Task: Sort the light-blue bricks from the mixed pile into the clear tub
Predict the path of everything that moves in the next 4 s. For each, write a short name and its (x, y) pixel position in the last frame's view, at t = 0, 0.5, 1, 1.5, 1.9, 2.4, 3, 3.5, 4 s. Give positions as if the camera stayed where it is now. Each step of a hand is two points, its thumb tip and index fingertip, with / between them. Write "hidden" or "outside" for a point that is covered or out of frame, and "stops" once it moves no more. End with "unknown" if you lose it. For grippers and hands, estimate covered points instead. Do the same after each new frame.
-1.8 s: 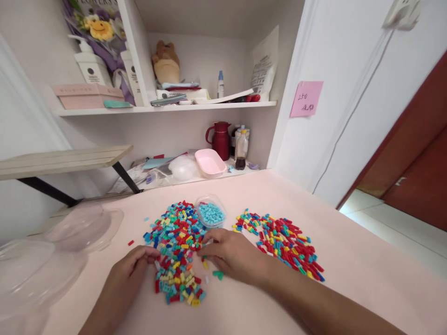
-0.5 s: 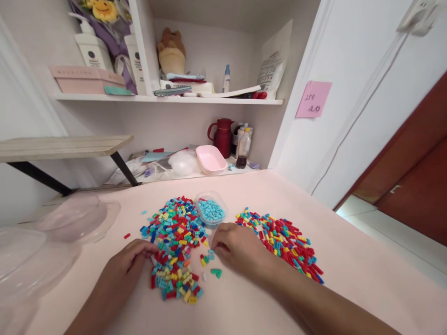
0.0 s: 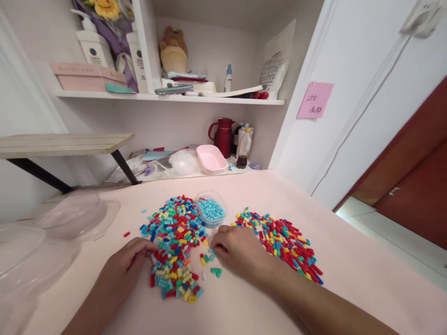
right hand: (220, 246)/(212, 254) (231, 208)/(223, 205) (228, 225)/(216, 215) (226, 208)/(220, 209) (231, 207)/(225, 207) (231, 215)/(223, 215) (244, 215)/(228, 201) (215, 254)/(203, 253) (221, 253)/(210, 259)

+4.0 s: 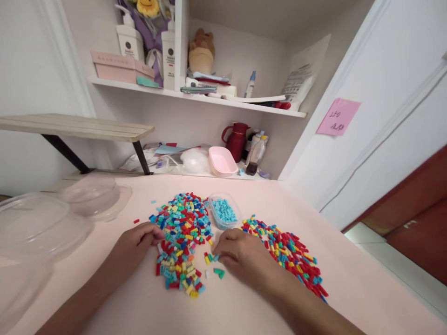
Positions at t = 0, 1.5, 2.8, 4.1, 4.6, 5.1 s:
small light-blue brick: hidden (202, 290) (202, 290) (202, 290) (216, 258) (228, 230)
right hand: (224, 254)/(213, 258) (216, 264)/(200, 273) (222, 278)/(205, 283) (216, 271)/(208, 273) (208, 290)/(207, 297) (233, 234)/(225, 231)

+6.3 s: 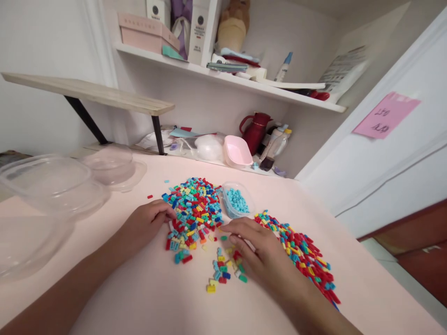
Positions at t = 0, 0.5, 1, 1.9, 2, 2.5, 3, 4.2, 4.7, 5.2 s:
left hand: (164, 217)/(173, 221) (165, 218)/(173, 222) (166, 217)/(175, 222) (163, 205)/(170, 210) (165, 202)/(173, 203) (164, 294)/(188, 262) outside/(181, 306) outside/(178, 307) unknown
right hand: (234, 240)/(219, 236) (226, 252)/(215, 255) (225, 251)/(222, 261) (264, 192)/(255, 186) (257, 200)/(245, 197) (223, 275)/(205, 267) (245, 266)/(230, 263) (258, 199)/(250, 197) (254, 199)/(246, 197) (253, 200)/(246, 197)

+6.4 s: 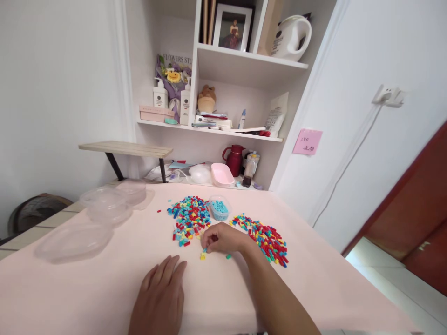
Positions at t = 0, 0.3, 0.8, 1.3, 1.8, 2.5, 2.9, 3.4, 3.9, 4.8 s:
small light-blue brick: (205, 250) (212, 215) hidden hidden hidden hidden hidden hidden hidden hidden
right hand: (209, 252)/(203, 251) (214, 215)/(211, 216) (231, 203)/(228, 198) (199, 235)/(186, 242) (205, 233)/(197, 233) (213, 215)/(209, 215) (230, 204)/(225, 202) (189, 245)/(181, 243) (205, 237)/(192, 242) (202, 256)/(197, 254)

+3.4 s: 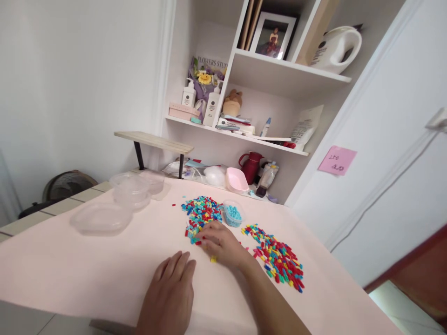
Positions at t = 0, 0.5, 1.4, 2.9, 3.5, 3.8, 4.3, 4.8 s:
right hand: (202, 243)/(195, 239) (218, 238)/(204, 241) (213, 257)/(208, 254) (217, 231)/(209, 232) (221, 226)/(216, 225) (243, 210)/(240, 208) (212, 231)/(202, 230) (210, 234)/(208, 238)

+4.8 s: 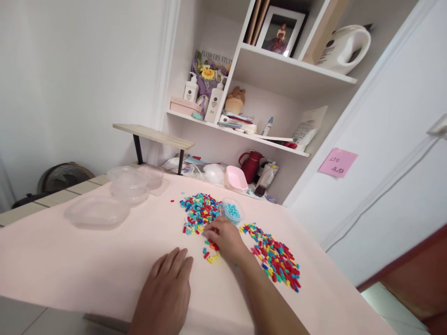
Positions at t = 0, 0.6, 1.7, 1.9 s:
right hand: (208, 232)/(205, 234) (237, 210)/(234, 208) (217, 221)/(210, 222) (208, 232)/(200, 232)

